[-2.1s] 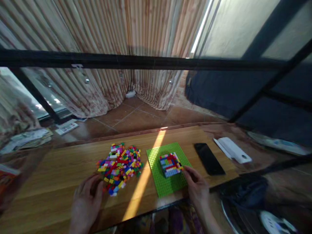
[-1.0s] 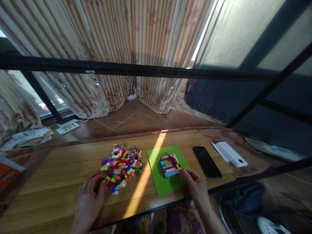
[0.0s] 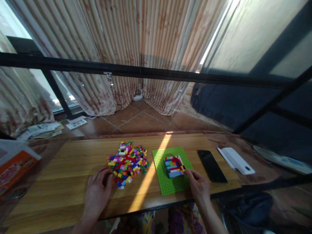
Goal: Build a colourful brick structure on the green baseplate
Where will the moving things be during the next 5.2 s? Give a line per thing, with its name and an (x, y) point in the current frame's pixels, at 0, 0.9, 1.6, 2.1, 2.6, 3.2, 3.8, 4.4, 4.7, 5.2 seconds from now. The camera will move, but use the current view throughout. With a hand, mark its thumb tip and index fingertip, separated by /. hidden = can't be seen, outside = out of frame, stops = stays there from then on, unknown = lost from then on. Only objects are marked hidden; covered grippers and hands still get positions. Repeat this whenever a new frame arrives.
small yellow brick: hidden (145, 171) (179, 176) (184, 172) (183, 171) (184, 171) (184, 171) (184, 171) (184, 171) hidden
small red brick: hidden hidden hidden hidden hidden hidden hidden (142, 171) (149, 172) (173, 161)
right hand: (187, 170)/(184, 171) (148, 172)/(143, 172) (181, 179)/(180, 175) (187, 177)/(186, 174) (185, 174)/(184, 171) (183, 173)/(185, 169) (185, 172)/(188, 169) (146, 173)/(143, 175) (152, 171)/(149, 175) (174, 162)/(172, 162)

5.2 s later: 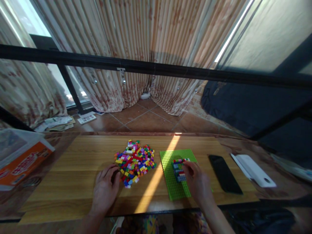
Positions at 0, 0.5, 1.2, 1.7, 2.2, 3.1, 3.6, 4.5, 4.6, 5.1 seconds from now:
small red brick: (183, 164) (185, 160) (191, 159) (186, 160) (186, 160) (185, 160) (190, 162) stops
right hand: (184, 166)/(182, 165) (188, 162)/(185, 165) (192, 159)/(192, 161) (187, 159)/(188, 162) (186, 158)/(187, 161) (185, 160)/(186, 162) (191, 163)/(190, 163) (190, 162)/(188, 162) (190, 162)/(186, 161) (190, 164)/(188, 163)

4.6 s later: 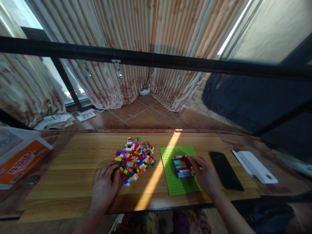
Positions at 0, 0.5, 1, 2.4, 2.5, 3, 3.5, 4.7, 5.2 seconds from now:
small red brick: (189, 158) (189, 158) (188, 159) (188, 159) (188, 159) (188, 160) (188, 160) (193, 163) (187, 159)
right hand: (191, 160)/(187, 158) (190, 161)/(189, 161) (189, 161)/(188, 162) (189, 162)/(188, 162) (189, 161)/(188, 162) (190, 162)/(188, 162) (189, 162)/(188, 162) (194, 163)/(194, 163) (188, 159)/(187, 159)

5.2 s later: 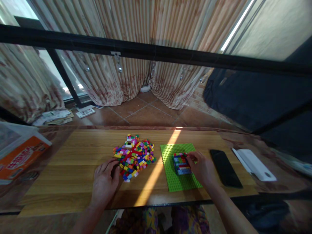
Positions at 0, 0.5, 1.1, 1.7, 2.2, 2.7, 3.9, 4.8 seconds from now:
small dark green brick: hidden hidden hidden hidden hidden hidden (163, 158) (188, 158)
right hand: (188, 157)/(187, 157) (187, 156)/(189, 159) (195, 154)/(193, 159) (185, 152)/(186, 153) (185, 153)/(186, 153) (159, 153)/(158, 150) (163, 161)/(164, 157) (192, 160)/(188, 158)

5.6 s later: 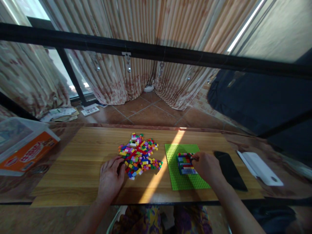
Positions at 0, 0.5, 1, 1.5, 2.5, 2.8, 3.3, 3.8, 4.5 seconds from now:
left hand: (124, 165)/(124, 162) (124, 165)/(124, 161) (124, 165)/(124, 162) (124, 165)/(124, 161) (124, 165)/(124, 161) (124, 165)/(124, 161) (124, 165)/(124, 161) (123, 164)/(122, 160) (129, 162)/(130, 158)
right hand: (196, 161)/(192, 160) (195, 161)/(192, 161) (196, 160)/(192, 160) (194, 160)/(191, 158) (194, 158)/(194, 161) (193, 157)/(194, 161) (193, 156)/(194, 161) (204, 160)/(199, 161) (194, 153)/(191, 155)

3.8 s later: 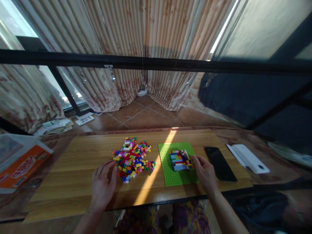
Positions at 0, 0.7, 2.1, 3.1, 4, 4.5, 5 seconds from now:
small toy brick: hidden hidden (151, 166) (187, 162) stops
left hand: (116, 169)/(116, 165) (122, 166)/(123, 162) (113, 169)/(113, 167) stops
right hand: (193, 156)/(190, 159) (184, 151)/(183, 153) (154, 168)/(151, 164) (191, 162)/(189, 162) (186, 157)/(186, 154) (187, 159)/(191, 155) (158, 172)/(154, 170)

